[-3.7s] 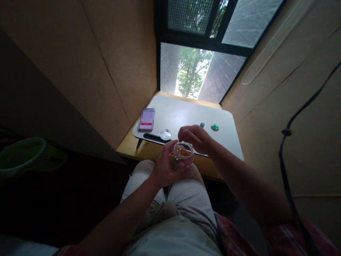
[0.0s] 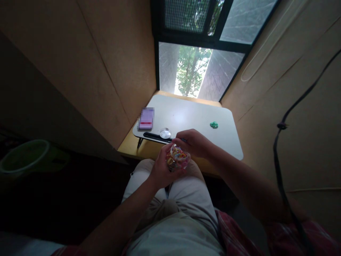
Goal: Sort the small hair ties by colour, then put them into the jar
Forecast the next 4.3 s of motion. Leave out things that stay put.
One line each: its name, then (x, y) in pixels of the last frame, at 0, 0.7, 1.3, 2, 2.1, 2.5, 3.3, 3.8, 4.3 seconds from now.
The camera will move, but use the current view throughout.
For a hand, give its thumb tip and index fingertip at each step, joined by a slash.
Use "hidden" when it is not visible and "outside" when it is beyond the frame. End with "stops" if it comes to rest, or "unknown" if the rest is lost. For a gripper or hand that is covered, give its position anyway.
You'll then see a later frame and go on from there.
right hand: (172, 140)/(181, 147) (174, 140)/(180, 147) (179, 143)/(175, 146) (185, 145)/(177, 146) (185, 146)/(180, 145) (183, 146)/(178, 151) (179, 147)/(174, 147) (184, 139)/(185, 140) (209, 128)/(220, 120)

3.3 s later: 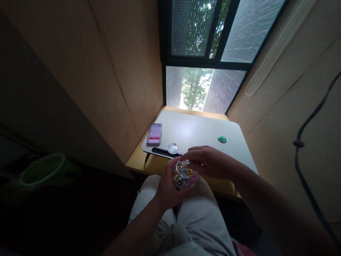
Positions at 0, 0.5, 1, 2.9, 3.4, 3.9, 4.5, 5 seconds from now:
clear plastic jar: (184, 175) (184, 173) (184, 173) hidden (190, 179) stops
bunch of green hair ties: (222, 139) (222, 139) (222, 139) (196, 157) (197, 157) (196, 169) (196, 169) hidden
right hand: (189, 165)/(183, 166) (193, 156)/(194, 157) (218, 142)/(228, 134) (180, 157)/(191, 163) (180, 155)/(193, 162) (185, 151)/(192, 164) (188, 150)/(194, 163) (186, 155)/(194, 165)

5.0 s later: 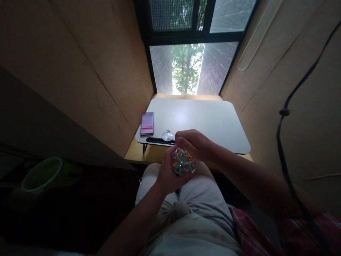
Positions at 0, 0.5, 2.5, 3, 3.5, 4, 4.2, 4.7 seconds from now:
clear plastic jar: (184, 162) (183, 161) hidden (185, 161) (173, 164) (170, 164) (174, 163) (177, 160)
bunch of green hair ties: hidden hidden hidden (186, 163) (173, 166) (170, 165) (174, 164) (177, 166)
clear round jar lid: (168, 136) (168, 136) (168, 136) (168, 136) (168, 136) (172, 135) (176, 132) (180, 150)
right hand: (175, 140)/(185, 148) (178, 135)/(186, 144) (186, 131)/(186, 149) (191, 142)/(178, 146) (166, 144)/(165, 127) (170, 138)/(170, 128) (170, 138)/(171, 128) (182, 163)/(182, 144)

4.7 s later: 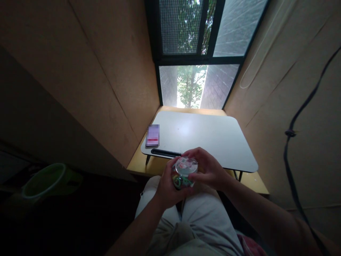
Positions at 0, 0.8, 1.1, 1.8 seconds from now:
clear plastic jar: (183, 175) (185, 185) (184, 200) (187, 199)
bunch of green hair ties: (183, 181) (180, 189) (178, 202) (181, 201)
clear round jar lid: (186, 166) (192, 178) (189, 192) (197, 196)
left hand: (192, 191)/(177, 158) (188, 210)/(188, 167) (171, 228)/(194, 180) (174, 226)/(201, 176)
right hand: (188, 179)/(189, 159) (200, 187)/(182, 168) (201, 198)/(177, 184) (202, 205)/(181, 178)

